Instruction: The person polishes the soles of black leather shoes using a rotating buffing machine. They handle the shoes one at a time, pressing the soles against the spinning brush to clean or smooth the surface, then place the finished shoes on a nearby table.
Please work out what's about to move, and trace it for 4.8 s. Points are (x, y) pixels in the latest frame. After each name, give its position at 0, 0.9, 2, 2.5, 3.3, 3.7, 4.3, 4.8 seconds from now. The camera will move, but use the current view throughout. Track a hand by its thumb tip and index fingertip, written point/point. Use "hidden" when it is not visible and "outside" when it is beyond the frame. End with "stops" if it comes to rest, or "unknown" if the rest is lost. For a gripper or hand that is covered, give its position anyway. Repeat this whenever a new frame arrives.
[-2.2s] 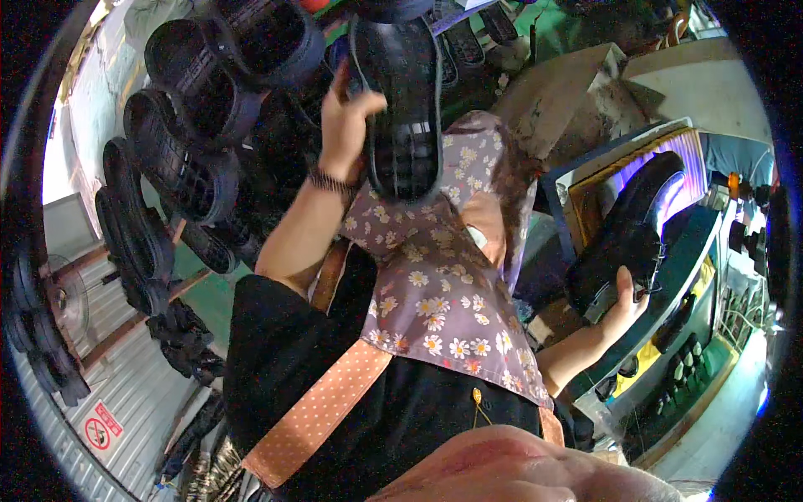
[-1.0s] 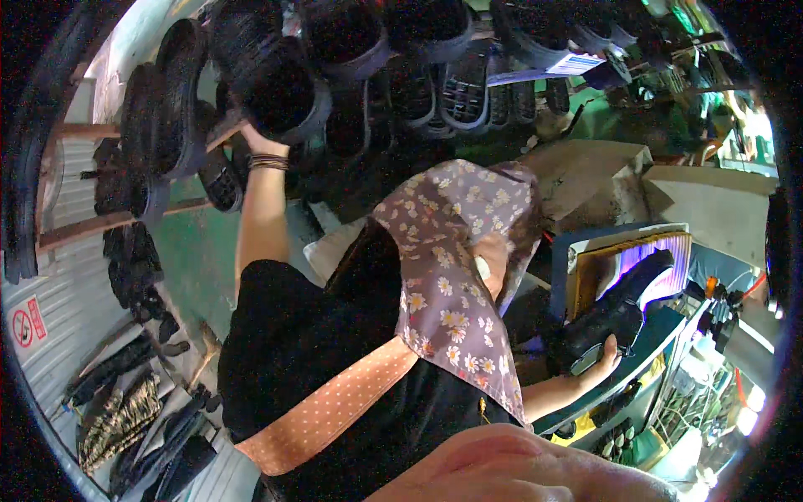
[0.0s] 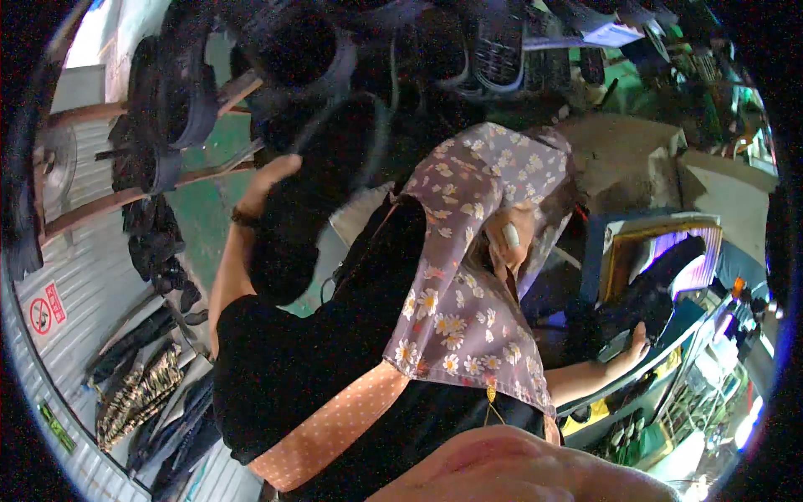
black rubber sole: (314, 195) (621, 227) (644, 192) (641, 289) (564, 265) (556, 271) (508, 290) (535, 297)
black leather shoe upper on a last: (637, 304) (587, 305) (609, 256) (608, 321) (574, 325) (557, 334) (492, 318) (512, 318)
marking pen: hidden hidden (586, 315) (640, 305) hidden hidden hidden hidden
left hand: (291, 156)/(300, 157) (604, 153)/(624, 165) (567, 246)/(582, 163) (537, 287)/(583, 223) (552, 307)/(579, 282) (542, 318)/(577, 276) (482, 289)/(505, 255) (458, 304)/(515, 232)
right hand: (640, 327)/(642, 324) (540, 356)/(581, 327) (506, 300)/(587, 290) (586, 312)/(639, 283) (580, 388)/(583, 368) (528, 372)/(533, 356) (513, 360)/(539, 357) (531, 360)/(552, 358)

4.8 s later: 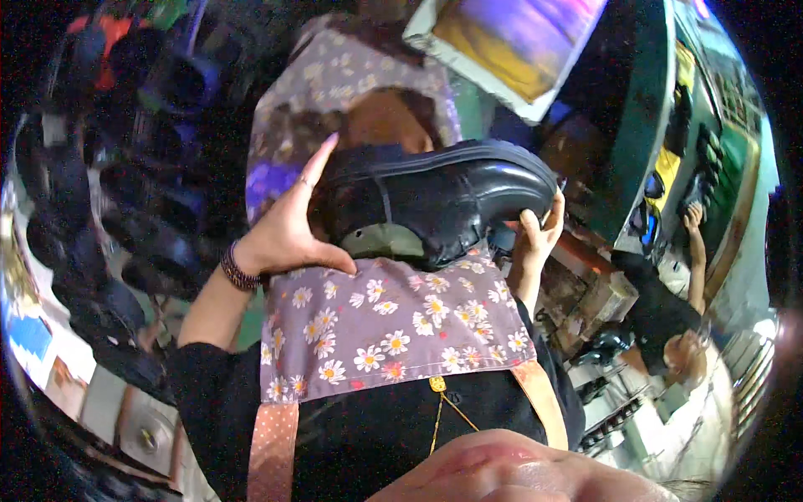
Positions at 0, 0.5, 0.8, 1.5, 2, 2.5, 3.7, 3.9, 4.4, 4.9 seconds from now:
black rubber sole: (439, 158) outside outside (488, 7) (521, 22) outside stops
black leather shoe upper on a last: (433, 211) outside outside outside outside outside outside outside outside outside
marking pen: hidden hidden hidden (575, 36) (597, 44) (564, 29) (591, 86) (571, 49) outside outside
yellow padded swivel platform: (514, 38) (514, 38) (514, 38) (514, 38) (514, 38) (403, 8) (472, 1) (465, 32) stops
left hand: (355, 269)/(331, 138) (430, 44)/(409, 22) outside (460, 17)/outside (412, 17)/outside outside (333, 35)/outside unknown

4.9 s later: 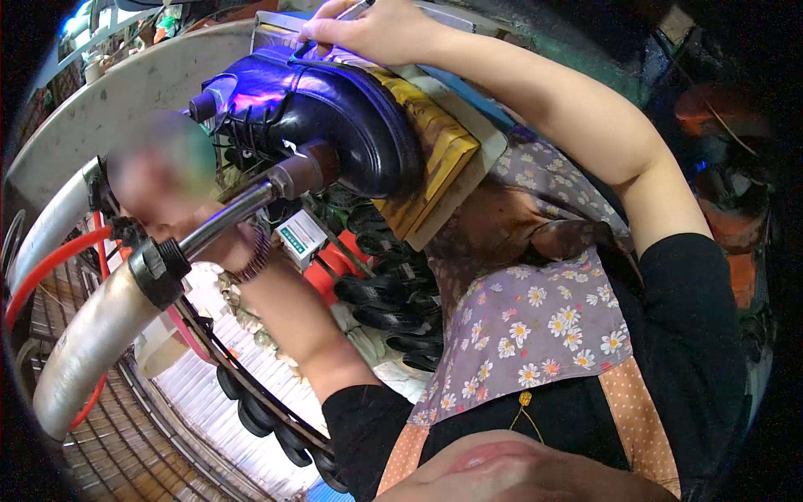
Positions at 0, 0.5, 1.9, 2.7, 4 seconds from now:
black rubber sole: (345, 75) (345, 75) (386, 186) (378, 174) (310, 96)
black leather shoe upper on a last: (314, 119) (314, 119) (308, 132) (314, 83) hidden
marking pen: (333, 25) (389, 41) (373, 122) hidden hidden
yellow padded swivel platform: (420, 125) (426, 124) (331, 27) stops
left hand: (149, 176)/(151, 169) (352, 217)/(379, 178) (403, 163)/(358, 170) (395, 156)/(347, 156) (364, 140)/(350, 155)
right hand: (313, 28)/(320, 42) (366, 36)/(374, 45) (327, 169)/(317, 118) (332, 96)/(345, 39) unknown

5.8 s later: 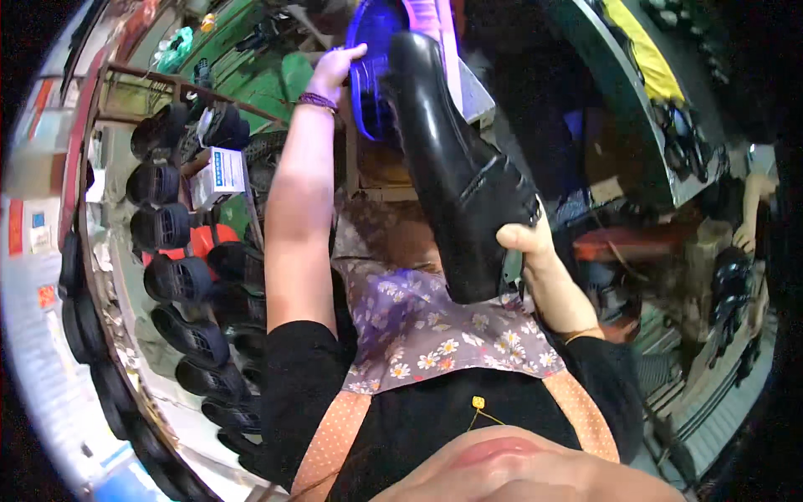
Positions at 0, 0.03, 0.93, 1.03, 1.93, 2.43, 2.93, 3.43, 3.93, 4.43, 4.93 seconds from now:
black rubber sole: (373, 69) (370, 73) (301, 220) (306, 218) (328, 225) (393, 229) (458, 189) (442, 222) (477, 197) (428, 133) (412, 140)
black leather shoe upper on a last: (464, 176) (458, 172) (381, 230) (386, 229) (391, 266) (428, 281) (484, 223) (497, 216) (500, 239) (416, 66) (402, 79)
marking pen: hidden hidden (501, 197) (512, 207) (466, 183) (435, 168) hidden hidden hidden hidden hidden
left hand: (361, 42)/(370, 44) (360, 41)/(369, 41) (369, 296)/(318, 215) (378, 298)/(332, 219) (380, 293)/(367, 232) (423, 309)/(401, 231) (359, 258)/(415, 218) (465, 280)/(413, 223) (457, 306)/(411, 242) (410, 100)/(437, 124) (362, 145)/(366, 127)
right hand: (501, 238)/(479, 165) (499, 238)/(481, 164) (447, 296)/(471, 206) (450, 300)/(474, 214) (459, 327)/(434, 227) (440, 283)/(398, 211) (593, 141)/(582, 129) (583, 208)/(564, 196) (591, 184)/(586, 152) outside (408, 159)/(442, 102)

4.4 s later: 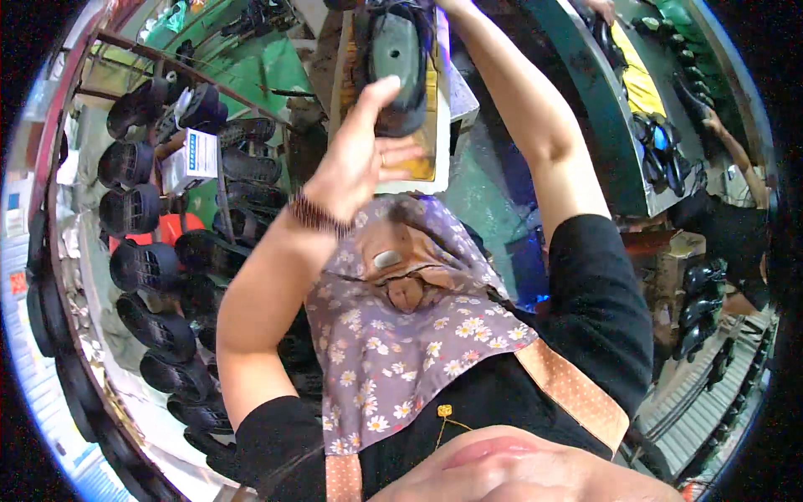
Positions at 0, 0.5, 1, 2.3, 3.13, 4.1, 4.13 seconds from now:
black rubber sole: (401, 123) (374, 136) (380, 100) (433, 92) stops
black leather shoe upper on a last: (397, 53) (380, 63) (381, 55) (498, 127) stops
marking pen: hidden hidden (448, 95) (404, 192) hidden hidden hidden
left hand: (389, 79)/(411, 114) (331, 126)/(336, 113) (295, 77)/(299, 57) (311, 215)/(321, 207) (391, 211)/(343, 204) (395, 243)/(361, 249) (394, 240)/(361, 246)
right hand: outside (377, 149)/(419, 91) (392, 120)/(428, 98) (390, 214)/(376, 204) (434, 197)/(464, 166) (477, 264)/(491, 248) (475, 262)/(489, 246)

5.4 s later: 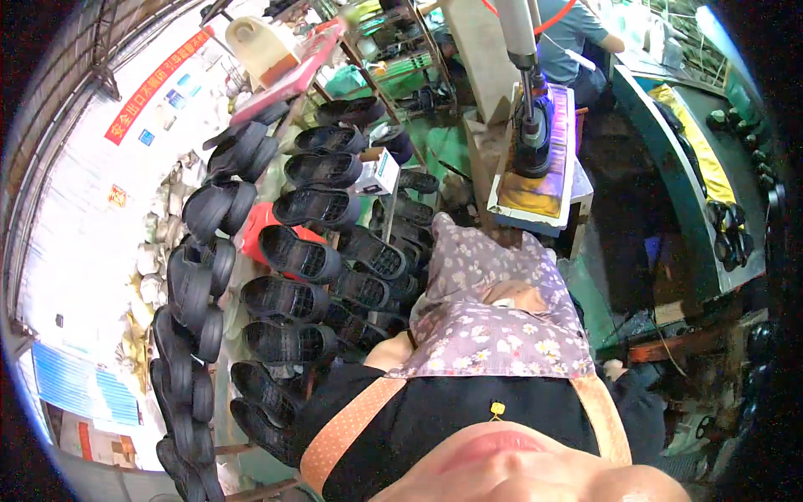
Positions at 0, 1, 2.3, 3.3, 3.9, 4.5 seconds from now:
left hand: (419, 345)/(414, 343) (435, 252)/(448, 254) (435, 204)/(439, 215) (439, 306)/(428, 305) (470, 283)/(455, 286) unknown

